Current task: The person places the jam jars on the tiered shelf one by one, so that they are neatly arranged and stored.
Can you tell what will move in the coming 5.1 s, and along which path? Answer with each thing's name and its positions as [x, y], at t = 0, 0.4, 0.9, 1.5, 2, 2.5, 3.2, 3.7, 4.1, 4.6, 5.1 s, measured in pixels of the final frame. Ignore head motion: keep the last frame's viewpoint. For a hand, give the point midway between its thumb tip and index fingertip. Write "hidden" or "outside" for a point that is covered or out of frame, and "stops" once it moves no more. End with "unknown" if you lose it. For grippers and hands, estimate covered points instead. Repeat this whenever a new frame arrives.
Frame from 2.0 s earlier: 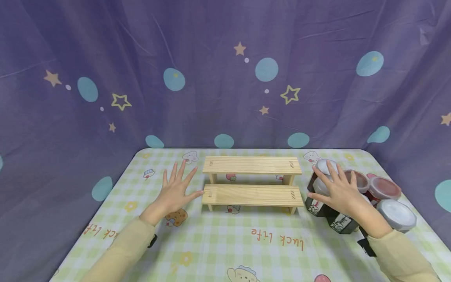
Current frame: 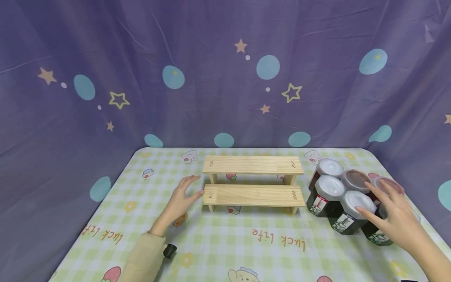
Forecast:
dark jam jar with white lid: [385, 226] [385, 226] [385, 226] [385, 226] [385, 226] [387, 222] [387, 222] [396, 216] [405, 209] [408, 198] [398, 182]
right hand: [356, 194] [370, 200] [381, 207] [387, 209] [385, 211] [384, 212] [388, 210] [392, 200] [403, 199] [406, 181] [394, 164]

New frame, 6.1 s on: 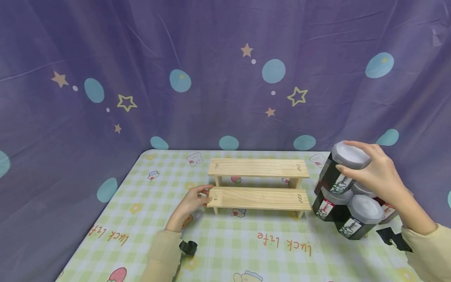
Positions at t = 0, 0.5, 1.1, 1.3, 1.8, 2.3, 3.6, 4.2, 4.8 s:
dark jam jar with white lid: [344, 168] [319, 164] [291, 162] [282, 161] [262, 159] [247, 156] [230, 152] stops
right hand: [337, 155] [310, 152] [282, 149] [273, 149] [252, 147] [236, 145] [219, 141] [225, 142] [241, 150]

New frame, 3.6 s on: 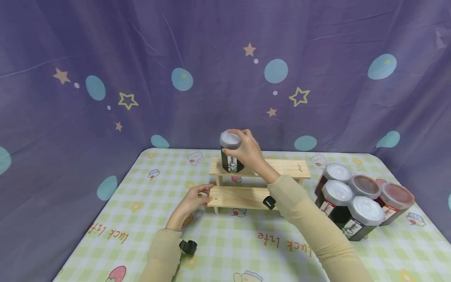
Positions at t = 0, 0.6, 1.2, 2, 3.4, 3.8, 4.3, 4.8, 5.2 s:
right hand: [220, 140] [227, 141] [242, 150] [269, 171] [323, 197] [338, 200] [352, 203] [356, 206] [355, 207]

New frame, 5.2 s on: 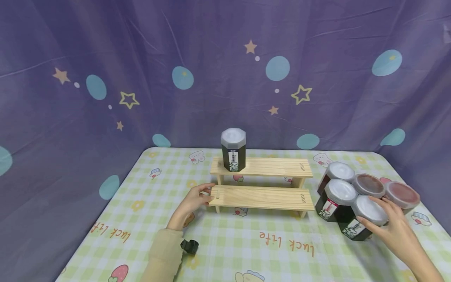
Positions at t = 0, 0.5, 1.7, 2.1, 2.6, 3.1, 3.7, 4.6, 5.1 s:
dark jam jar with white lid: [363, 218] [363, 218] [366, 219] [367, 219] [359, 212] [341, 204] [319, 190] [300, 175] [289, 165]
right hand: [359, 206] [357, 206] [362, 206] [363, 204] [356, 198] [337, 190] [314, 177] [293, 162] [281, 152]

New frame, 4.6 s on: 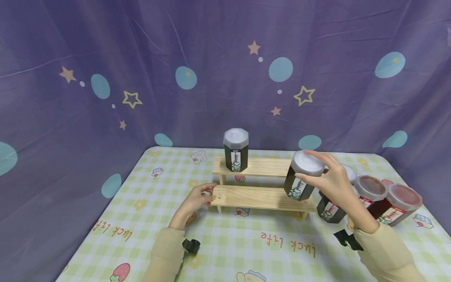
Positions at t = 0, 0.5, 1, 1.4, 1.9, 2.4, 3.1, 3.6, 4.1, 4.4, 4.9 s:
dark jam jar with white lid: [303, 175] [292, 165] [279, 158] [272, 154] [268, 152] [265, 152] stops
right hand: [296, 163] [283, 153] [270, 145] [262, 141] [257, 140] [254, 140] [254, 139] [266, 142] [279, 151] [289, 158] [305, 170]

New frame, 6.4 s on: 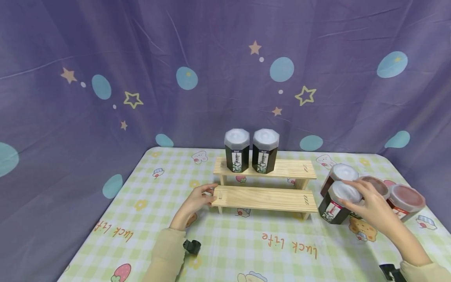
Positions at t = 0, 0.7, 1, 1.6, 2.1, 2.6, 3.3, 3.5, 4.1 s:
dark red jam jar with white lid and red-topped label: [339, 202] [339, 202] [339, 203] [338, 204] [340, 205] [344, 203] [341, 192] [337, 189] [326, 179]
right hand: [336, 191] [334, 193] [333, 193] [333, 194] [334, 193] [338, 191] [335, 181] [331, 177] [320, 167]

